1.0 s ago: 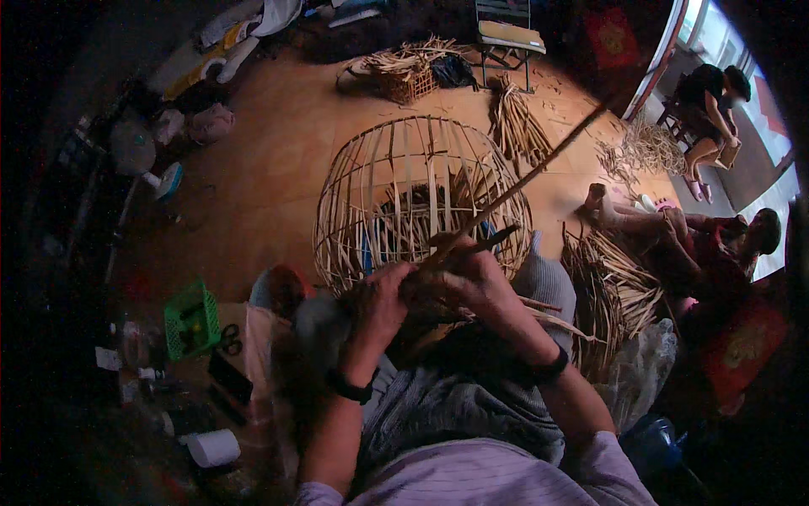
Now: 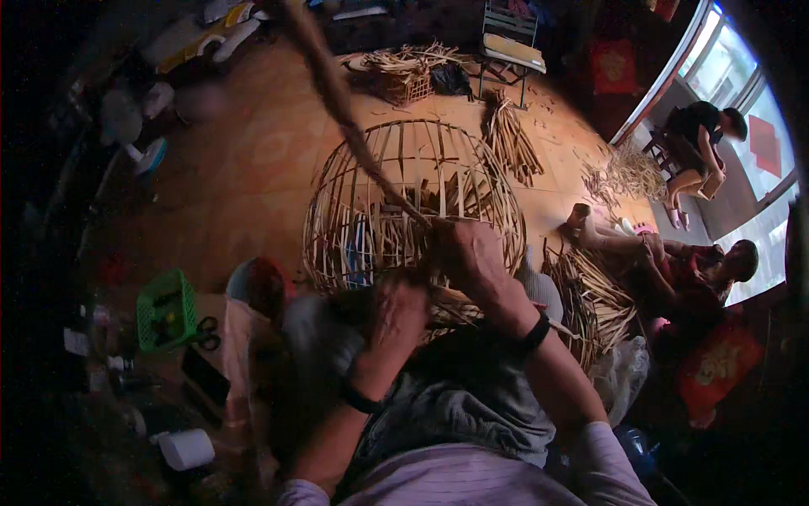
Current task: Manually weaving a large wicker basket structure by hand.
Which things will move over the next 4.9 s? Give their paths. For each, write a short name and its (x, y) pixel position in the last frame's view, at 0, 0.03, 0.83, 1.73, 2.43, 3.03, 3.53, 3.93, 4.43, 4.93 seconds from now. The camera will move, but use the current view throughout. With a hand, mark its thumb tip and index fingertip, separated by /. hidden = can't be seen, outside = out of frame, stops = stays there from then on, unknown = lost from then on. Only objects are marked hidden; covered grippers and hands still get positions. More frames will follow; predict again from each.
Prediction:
round wicker basket frame: (415, 221) (420, 220) (425, 220) (436, 223) (435, 223) (438, 222) (432, 222) (427, 222) (426, 220) (417, 222)
long dried weaving strand: (354, 142) (343, 130) (381, 207) (367, 239) (407, 227) (447, 271) (375, 224) (388, 219) (385, 229) (356, 256)
left hand: (425, 295)/(425, 271) (423, 292)/(424, 271) (416, 273)/(409, 259) (411, 275)/(408, 262) (406, 280)/(405, 263) (393, 283)/(393, 270) (386, 298)/(387, 281) (407, 286)/(407, 274) (400, 306)/(413, 277) (401, 310)/(409, 282)
right hand: (444, 243)/(447, 235) (444, 243)/(446, 234) (463, 270)/(466, 256) (446, 232)/(450, 223) (425, 255)/(433, 235) (421, 287)/(418, 273) (394, 281)/(397, 263) (436, 295)/(436, 271) (426, 285)/(433, 277) (426, 277)/(423, 259)

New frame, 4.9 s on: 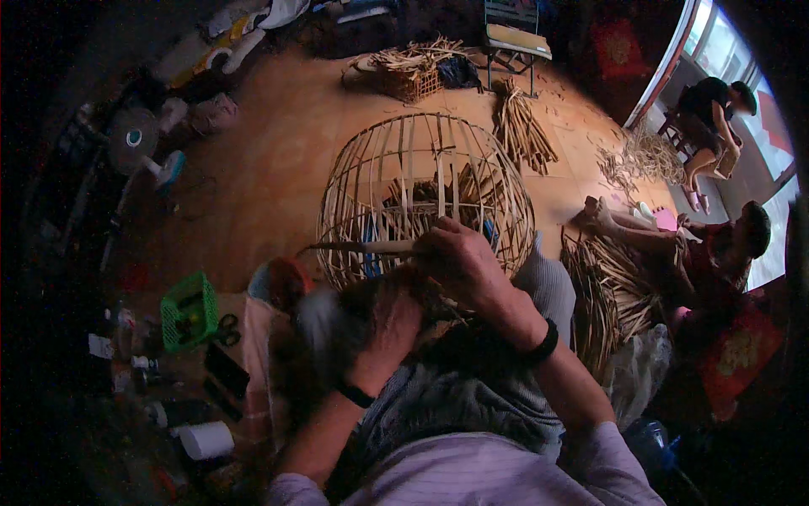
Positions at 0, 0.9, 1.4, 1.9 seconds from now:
round wicker basket frame: (425, 211) (442, 211) stops
long dried weaving strand: (364, 247) (365, 333) (385, 352) (537, 330)
left hand: (412, 299)/(419, 271) (420, 274)/(419, 265) stops
right hand: (433, 265)/(430, 247) (444, 290)/(441, 263) (449, 291)/(446, 266) (435, 289)/(440, 265)

